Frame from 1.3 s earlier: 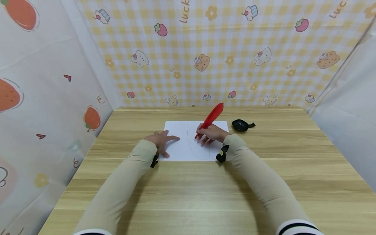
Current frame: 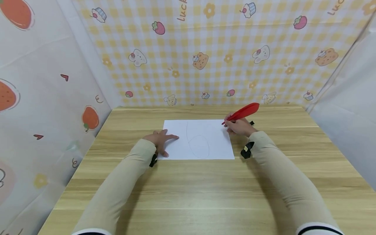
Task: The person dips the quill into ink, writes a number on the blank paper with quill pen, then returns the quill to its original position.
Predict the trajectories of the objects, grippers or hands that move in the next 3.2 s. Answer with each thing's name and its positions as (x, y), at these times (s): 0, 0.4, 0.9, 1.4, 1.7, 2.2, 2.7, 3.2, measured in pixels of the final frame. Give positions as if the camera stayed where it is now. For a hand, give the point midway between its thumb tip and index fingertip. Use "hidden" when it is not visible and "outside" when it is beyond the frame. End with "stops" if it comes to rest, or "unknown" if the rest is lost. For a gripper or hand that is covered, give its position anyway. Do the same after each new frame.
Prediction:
red feather quill pen: (241, 113) (247, 115) (251, 118) (254, 126) (255, 134) (256, 135) (259, 141) (258, 142)
right hand: (223, 122) (230, 121) (237, 121) (244, 121) (249, 121) (250, 122) (251, 124) (250, 126)

